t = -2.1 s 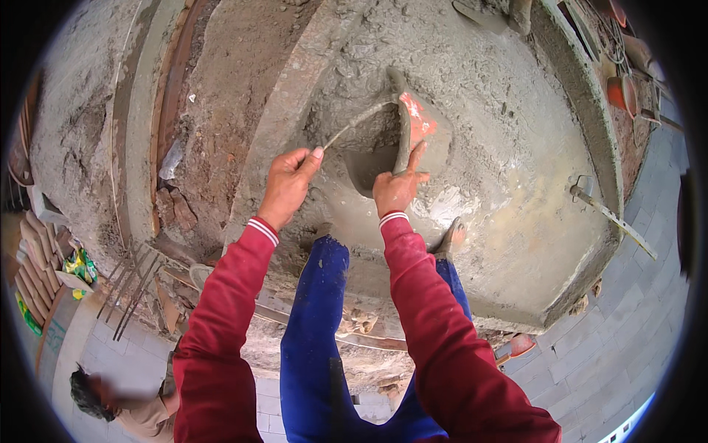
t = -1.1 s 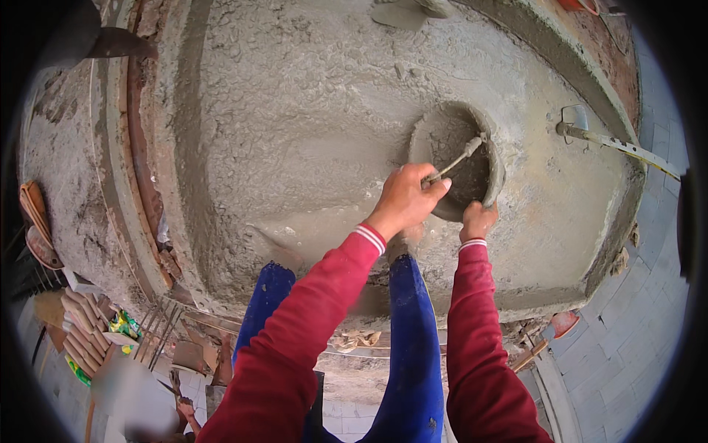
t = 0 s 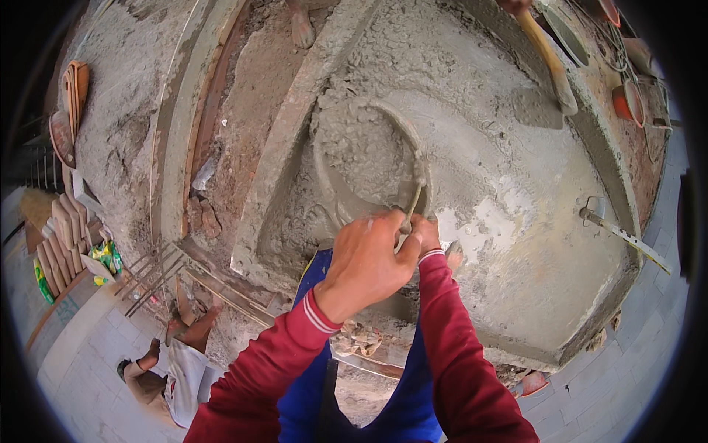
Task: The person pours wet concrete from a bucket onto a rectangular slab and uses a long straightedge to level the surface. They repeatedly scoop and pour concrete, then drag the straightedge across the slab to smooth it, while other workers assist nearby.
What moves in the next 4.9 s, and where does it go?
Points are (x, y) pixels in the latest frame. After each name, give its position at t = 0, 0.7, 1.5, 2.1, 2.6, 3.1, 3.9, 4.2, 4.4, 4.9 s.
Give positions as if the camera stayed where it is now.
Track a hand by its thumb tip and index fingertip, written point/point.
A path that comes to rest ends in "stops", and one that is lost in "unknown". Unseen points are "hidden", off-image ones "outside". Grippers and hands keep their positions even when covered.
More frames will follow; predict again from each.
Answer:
cement-coated orange bucket with handle: (371, 166) (196, 349) (231, 295) stops
left hand: (409, 234)/(388, 236) (207, 393)/(212, 397) (247, 318)/(240, 316) (383, 347)/(379, 346) (410, 367)/(412, 363) (451, 391)/(448, 382) (532, 366)/(524, 360) (574, 349)/(568, 345) (555, 357)/(552, 353) (564, 344)/(558, 337)
right hand: (405, 219)/(406, 203) (428, 263)/(439, 241) (408, 266)/(419, 253) (565, 261)/(562, 251) (586, 291)/(585, 288) (596, 298)/(592, 295) (633, 291)/(631, 285) (632, 294)/(629, 291) (634, 291)/(631, 286) (641, 303)/(639, 297)

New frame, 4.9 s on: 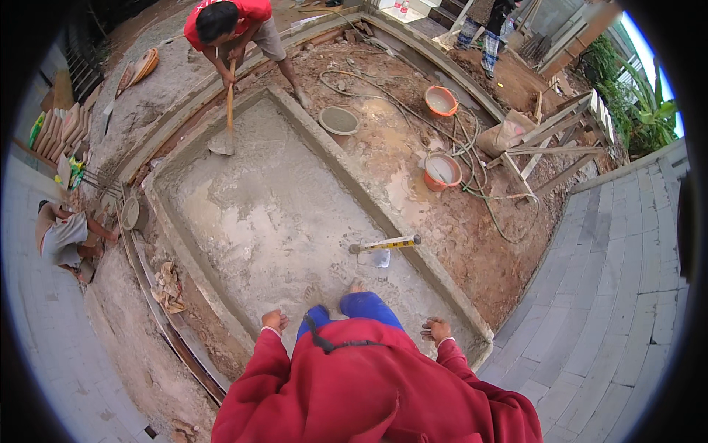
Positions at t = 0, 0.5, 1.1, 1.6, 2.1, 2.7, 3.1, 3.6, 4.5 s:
left hand: (278, 309)/(280, 309) (306, 301)/(306, 302) (361, 295)/(362, 296) (377, 265)/(377, 267) (385, 289)/(386, 290) (466, 183)/(463, 186) (441, 171)/(434, 176) (435, 180)/(436, 187) (400, 275)/(401, 265)
right hand: (428, 322)/(428, 319) (452, 337)/(450, 335) (468, 331)/(464, 331) (511, 275)/(509, 274) (506, 240)/(503, 241) (458, 185)/(457, 186) (442, 179)/(442, 181) (444, 184)/(441, 186) (416, 244)/(407, 242)

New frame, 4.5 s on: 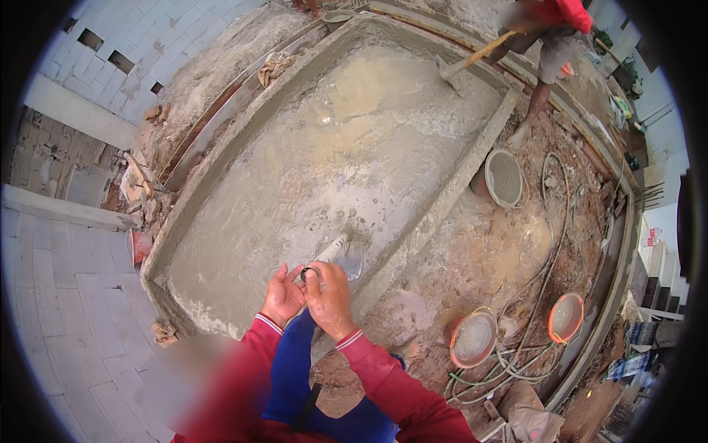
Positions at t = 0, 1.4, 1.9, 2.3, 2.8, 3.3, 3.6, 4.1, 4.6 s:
left hand: (288, 266)/(305, 268) (250, 310)/(252, 311) (211, 296)/(214, 296) (222, 268)/(226, 271) (221, 267)/(222, 269) (190, 268)/(192, 270) (187, 249)/(191, 250) (196, 206)/(200, 208) (206, 192)/(207, 196)
right hand: (311, 273)/(316, 259) (375, 267)/(390, 254) (353, 276)/(376, 268) (367, 336)/(375, 332) (297, 404)/(302, 404) (289, 398)/(293, 394) (279, 371)/(282, 368) (268, 366)/(272, 363) (295, 322)/(300, 320)

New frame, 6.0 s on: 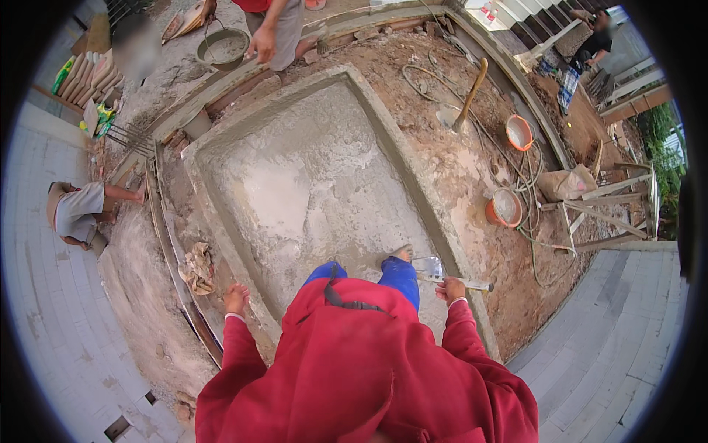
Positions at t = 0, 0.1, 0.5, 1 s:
left hand: (238, 283)/(240, 282) (236, 301)/(238, 301) (299, 245)/(299, 245) (324, 254)/(323, 255)
right hand: (445, 279)/(443, 276) (452, 247)/(451, 244) (442, 248)/(439, 251) (459, 148)/(457, 151)

